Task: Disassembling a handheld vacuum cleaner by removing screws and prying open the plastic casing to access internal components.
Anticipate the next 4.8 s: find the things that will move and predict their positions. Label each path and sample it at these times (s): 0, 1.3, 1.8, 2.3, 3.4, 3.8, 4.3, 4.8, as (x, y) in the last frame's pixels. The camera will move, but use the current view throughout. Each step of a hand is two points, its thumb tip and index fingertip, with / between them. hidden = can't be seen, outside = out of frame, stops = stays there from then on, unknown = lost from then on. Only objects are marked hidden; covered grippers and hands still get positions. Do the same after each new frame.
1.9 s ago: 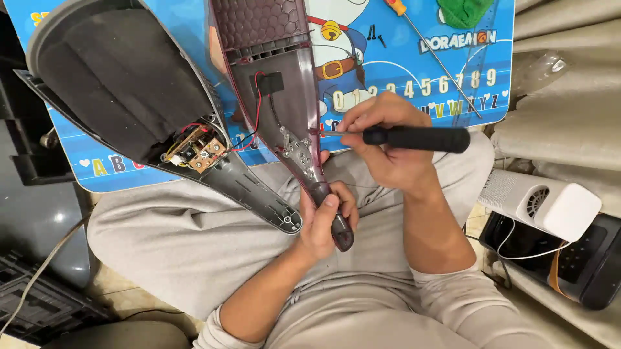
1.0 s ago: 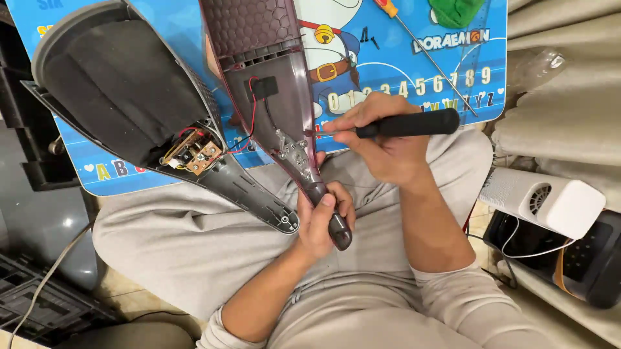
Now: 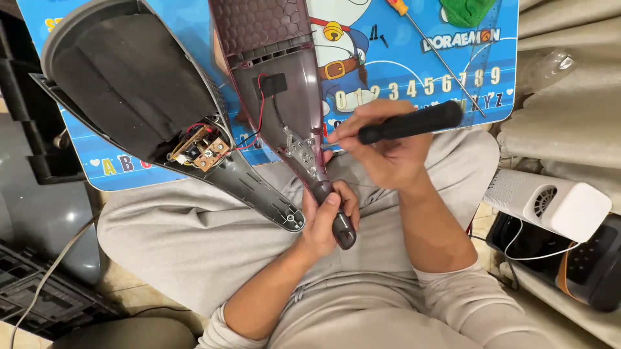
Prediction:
black-handled screwdriver: (390, 129) (368, 158) (368, 159) (350, 162) (356, 152) (357, 155) (362, 157) (366, 142)
purple translucent vacuum casing: (276, 82) (278, 81) (272, 76) (264, 80) (276, 66) stops
left hand: (333, 192)/(341, 168) (333, 191)/(340, 187) (329, 190)/(333, 167) (335, 193)/(336, 180) (329, 185)/(338, 193) (330, 186)/(336, 171) stops
right hand: (344, 140)/(364, 110) (373, 187)/(422, 171) (371, 174)/(404, 178) (445, 217)/(402, 202) (454, 144)/(398, 159) (473, 167)/(377, 184) (443, 210)/(411, 156) (392, 154)/(417, 134)

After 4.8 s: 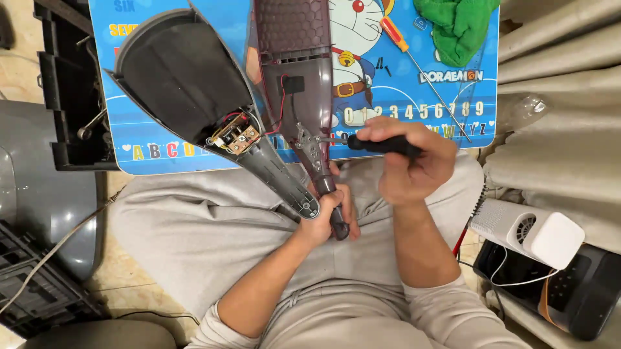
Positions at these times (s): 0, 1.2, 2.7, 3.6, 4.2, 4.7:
black-handled screwdriver: (371, 144) (370, 151) (365, 159) (362, 150) (365, 153) (368, 151)
right hand: (393, 156)/(415, 138) (376, 166)/(404, 154) (449, 165)/(388, 188) (439, 136)/(396, 151) (437, 152)/(407, 156) (461, 163)/(400, 156)

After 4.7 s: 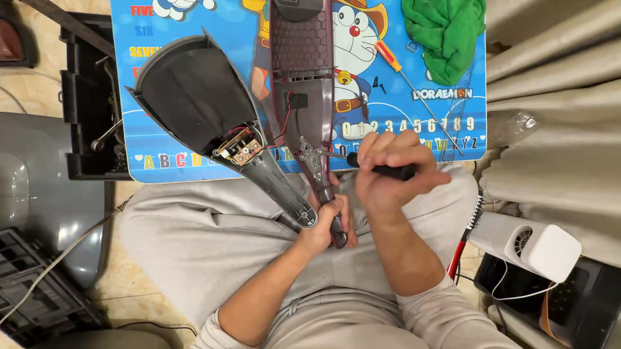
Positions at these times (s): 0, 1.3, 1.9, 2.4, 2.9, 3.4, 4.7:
black-handled screwdriver: (367, 164) (370, 161) (373, 158) (369, 165) (375, 168) (377, 169) (368, 216)
purple translucent vacuum casing: (303, 93) (301, 93) (302, 93) (302, 92) (302, 105) (300, 118) (304, 100)
left hand: (336, 199)/(340, 186) (335, 201)/(336, 180) (335, 200)/(335, 183) (333, 200)/(334, 181) (335, 206)/(337, 239) (332, 192)/(338, 225) (326, 184)/(336, 211)
right hand: (451, 175)/(396, 168) (455, 189)/(405, 157) (460, 175)/(410, 153) (399, 192)/(365, 164) (384, 177)/(395, 168) (383, 180)/(376, 159) (372, 223)/(372, 219)

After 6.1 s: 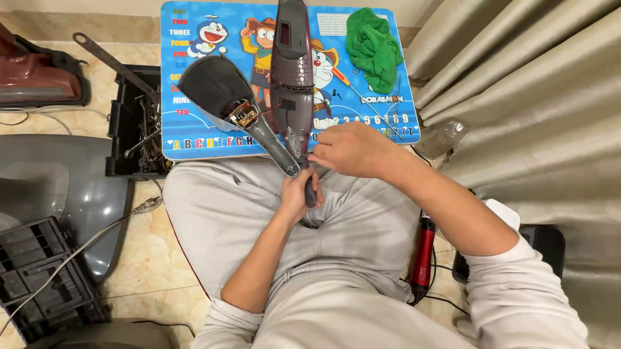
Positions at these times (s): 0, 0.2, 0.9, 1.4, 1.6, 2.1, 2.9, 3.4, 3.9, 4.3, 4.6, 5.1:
black-handled screwdriver: (320, 153) (334, 147) (333, 145) (327, 152) (337, 147) (322, 153) (329, 152) (324, 150) (324, 145) (325, 141) (327, 148) (326, 135)
purple translucent vacuum casing: (292, 99) (289, 98) (288, 98) (292, 99) (294, 100) (295, 101) (298, 102) (298, 101) (303, 104) stops
left hand: (311, 168)/(313, 187) (313, 170)/(317, 187) (310, 169)/(314, 186) (314, 171)/(318, 191) (314, 172)/(318, 191) (317, 172)/(321, 190) stops
right hand: (311, 151)/(327, 153) (324, 150)/(329, 143) (319, 151)/(318, 153) (336, 150)/(330, 150) (328, 141)/(349, 162) (309, 162)/(328, 144) (326, 148)/(348, 163) (313, 159)/(339, 155) (328, 150)/(331, 155) (334, 145)/(335, 148) (328, 151)/(348, 150) (335, 136)/(332, 124)

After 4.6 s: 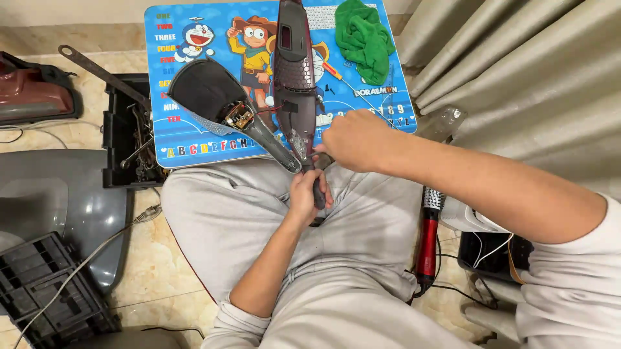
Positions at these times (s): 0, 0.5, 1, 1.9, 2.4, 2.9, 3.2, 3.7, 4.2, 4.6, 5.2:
black-handled screwdriver: (322, 144) (320, 131) (315, 133) (315, 133) (316, 136) (315, 132) (315, 131) (316, 132) (318, 127) hidden hidden
right hand: (323, 147)/(343, 145) (330, 132)/(325, 120) (319, 132)/(320, 122) (321, 133)/(320, 122) (322, 139)/(318, 134) (326, 131)/(334, 137) (309, 118)/(336, 132) (302, 127)/(331, 137) (312, 122)/(335, 137) (318, 132)/(327, 137) (317, 136)/(326, 137)

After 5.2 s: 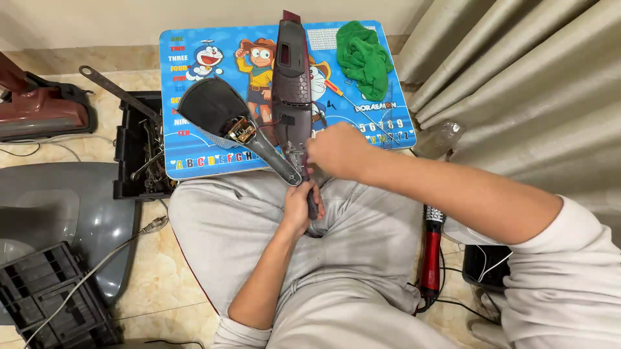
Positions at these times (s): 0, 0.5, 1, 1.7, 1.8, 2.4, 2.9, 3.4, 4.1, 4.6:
black-handled screwdriver: hidden hidden hidden hidden (315, 146) (312, 143) (317, 107) (307, 111) (280, 99) (260, 102)
purple translucent vacuum casing: (292, 114) (295, 114) (291, 114) (293, 114) (294, 116) (295, 115) (295, 115) (279, 107) stops
black vacuum casing with circuit board: (228, 119) (228, 119) (228, 119) (228, 119) (228, 119) (228, 119) (228, 119) (227, 123) (219, 118) (215, 113)
left hand: (311, 177)/(315, 199) (314, 180)/(317, 198) (313, 175)/(317, 195) (314, 179)/(316, 198) (312, 177)/(316, 196) (312, 177)/(316, 197) (312, 176)/(316, 196) (289, 170)/(295, 172) (264, 133)/(281, 153) (265, 135)/(280, 159)
right hand: (317, 149)/(325, 150) (310, 157)/(316, 161) (311, 146)/(319, 151) (312, 144)/(311, 145) (308, 151)/(326, 142) (308, 138)/(330, 141) (325, 131)/(325, 118) (313, 117)/(313, 107) (280, 93)/(281, 86) (257, 99)/(261, 81)

